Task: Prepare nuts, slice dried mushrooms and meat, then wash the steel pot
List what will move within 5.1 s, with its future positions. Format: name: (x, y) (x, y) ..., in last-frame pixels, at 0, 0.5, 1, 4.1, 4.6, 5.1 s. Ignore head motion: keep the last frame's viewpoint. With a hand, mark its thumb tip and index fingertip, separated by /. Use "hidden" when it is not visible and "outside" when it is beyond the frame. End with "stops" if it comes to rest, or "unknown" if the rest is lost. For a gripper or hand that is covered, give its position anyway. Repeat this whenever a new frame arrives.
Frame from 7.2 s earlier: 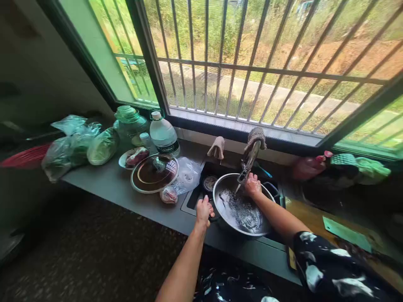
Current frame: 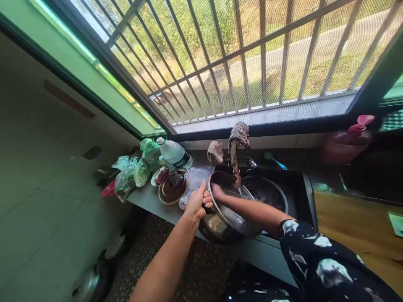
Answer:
steel pot with black handles: (228, 206) (228, 206) (229, 202) (211, 217) (201, 242) (179, 246)
grey-brown knitted dishcloth: (240, 133) (240, 133) (240, 133) hidden (254, 269) (225, 267)
left hand: (204, 179)/(202, 194) (205, 178)/(201, 191) (207, 181)/(204, 190) (228, 202)/(215, 197) (158, 259)/(162, 255) (146, 271)/(152, 265)

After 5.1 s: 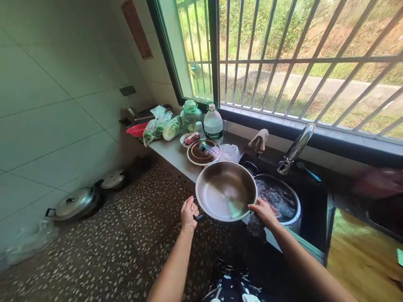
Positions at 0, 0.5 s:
steel pot with black handles: (226, 192) (222, 184)
grey-brown knitted dishcloth: (256, 224) (271, 220)
right hand: (251, 205)/(248, 200) (270, 202)/(266, 202)

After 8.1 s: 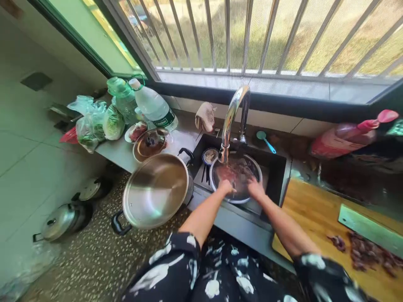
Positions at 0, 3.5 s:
grey-brown knitted dishcloth: (239, 176) (173, 146)
left hand: (238, 191)/(232, 185) (108, 209)/(112, 219)
right hand: (243, 182)/(242, 185) (176, 159)/(179, 159)

